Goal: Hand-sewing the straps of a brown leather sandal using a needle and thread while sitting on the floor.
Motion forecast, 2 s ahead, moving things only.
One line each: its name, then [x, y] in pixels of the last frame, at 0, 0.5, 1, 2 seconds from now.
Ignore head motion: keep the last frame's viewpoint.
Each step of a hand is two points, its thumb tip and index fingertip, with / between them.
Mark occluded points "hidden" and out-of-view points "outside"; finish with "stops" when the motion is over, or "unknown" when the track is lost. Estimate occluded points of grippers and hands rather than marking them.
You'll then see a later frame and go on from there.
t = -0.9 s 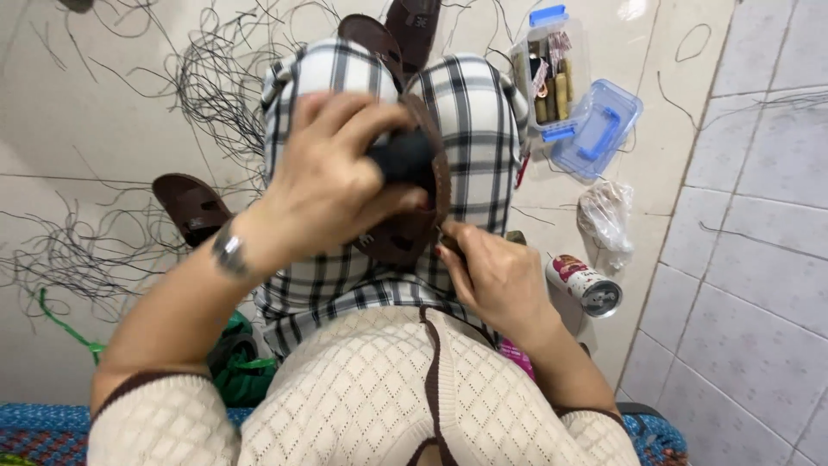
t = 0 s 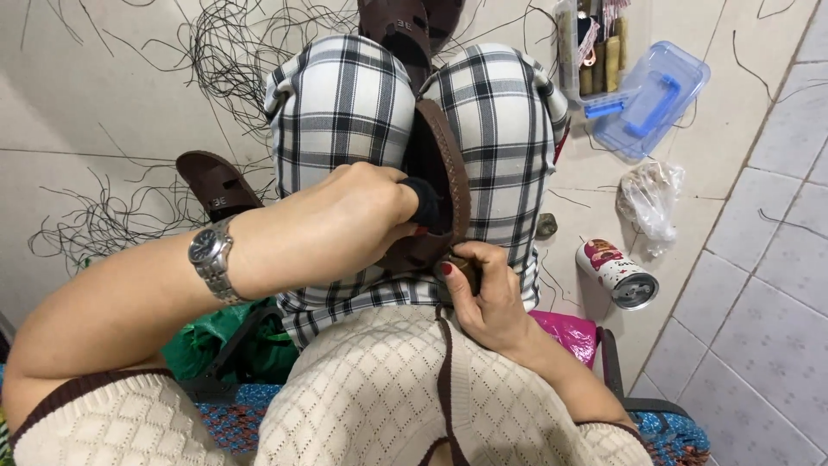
brown leather sandal: [433, 197] [429, 213] [434, 212] [437, 214]
left hand: [404, 231]/[388, 231] [402, 231]/[410, 222] [413, 221]/[391, 225] [409, 224]/[407, 225]

